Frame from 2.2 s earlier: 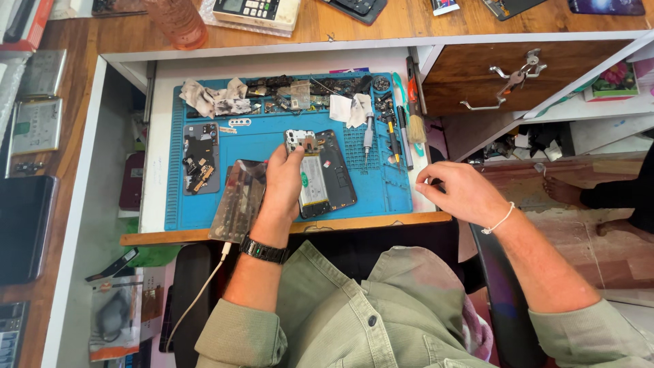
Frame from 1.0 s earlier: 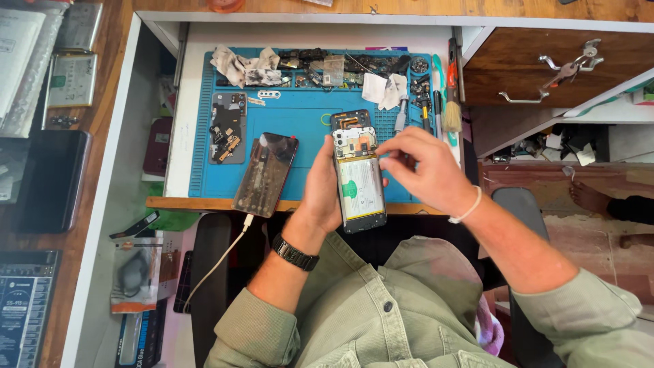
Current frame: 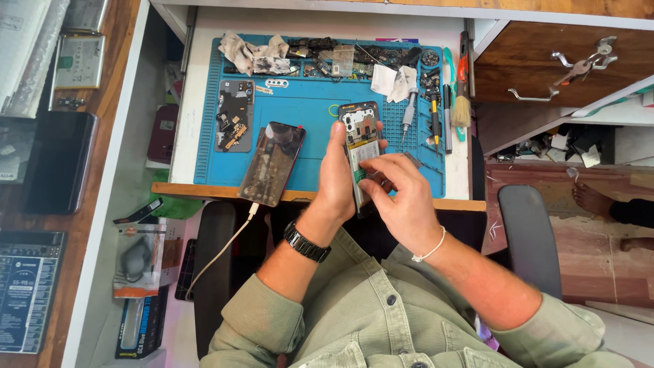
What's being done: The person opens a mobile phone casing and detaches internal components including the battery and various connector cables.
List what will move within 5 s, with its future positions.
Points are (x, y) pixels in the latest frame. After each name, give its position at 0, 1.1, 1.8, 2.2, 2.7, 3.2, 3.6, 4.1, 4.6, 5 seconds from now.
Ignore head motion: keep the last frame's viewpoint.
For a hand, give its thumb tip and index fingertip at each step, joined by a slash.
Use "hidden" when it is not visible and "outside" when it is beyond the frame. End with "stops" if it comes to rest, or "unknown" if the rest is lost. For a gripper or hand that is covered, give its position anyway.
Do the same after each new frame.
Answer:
phone chassis with circuit board: (364, 160) (362, 157) (360, 171) (356, 176) (363, 224) (367, 247) (360, 255) (346, 238) (315, 189) (321, 188)
white phone battery with yellow edges: (365, 164) (363, 164) hidden hidden hidden hidden hidden (386, 241) (422, 167) (361, 149)
left hand: (335, 126)/(378, 127) (342, 130)/(356, 108) (359, 134)/(358, 107) (363, 140)/(361, 117) (382, 201)/(365, 164) (395, 262)/(372, 213) (380, 268)/(376, 227) (366, 233)/(357, 199) (280, 163)/(325, 144) (263, 156)/(342, 140)
right hand: (365, 185)/(364, 167) (371, 179)/(371, 181) (361, 190)/(367, 203) (365, 188)/(370, 201) (373, 232)/(378, 245) (375, 283)/(384, 290) (374, 280)/(392, 293) (388, 235)/(393, 219) (421, 162)/(416, 145) (370, 138)/(380, 123)

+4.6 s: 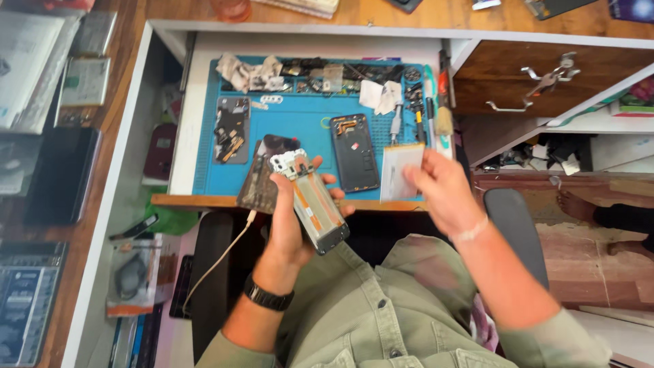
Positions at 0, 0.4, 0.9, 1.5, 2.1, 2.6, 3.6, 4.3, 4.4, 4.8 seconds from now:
phone chassis with circuit board: (310, 201) (315, 200) (320, 196) (336, 194) (343, 195) (346, 185) (343, 170) (365, 159) (368, 159) (429, 144)
white phone battery with yellow edges: (402, 172) (355, 159) (354, 153) stops
left hand: (277, 178)/(317, 160) (261, 173)/(332, 156) (263, 167)/(342, 151) (288, 169)/(343, 153) (298, 163)/(361, 156) (300, 154)/(364, 142) (297, 139)/(355, 124) (342, 147)/(349, 132) (350, 149)/(346, 130) (365, 188)/(329, 133)
right hand: (406, 173)/(400, 158) (359, 154)/(367, 140) (367, 145)/(374, 139) (330, 185)/(328, 173) (342, 189)/(341, 180) (364, 212)/(365, 212) (343, 233)/(355, 205) (379, 214)/(388, 181) (381, 215)/(392, 169) (404, 210)/(416, 144)

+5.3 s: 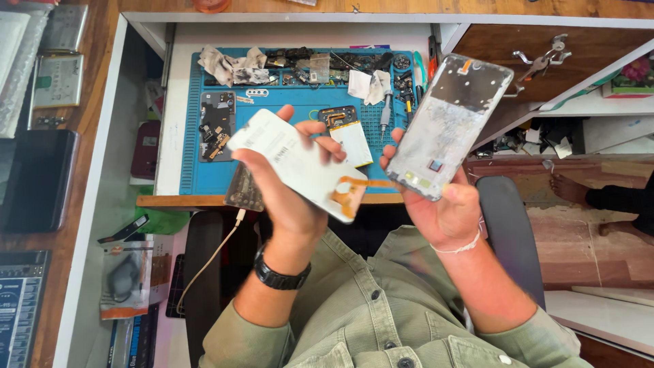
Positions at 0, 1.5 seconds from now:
phone display panel with orange flex cable: (297, 165) (310, 158)
left hand: (237, 155)/(290, 107) (230, 130)/(328, 90)
right hand: (447, 187)/(418, 123) (480, 195)/(424, 131)

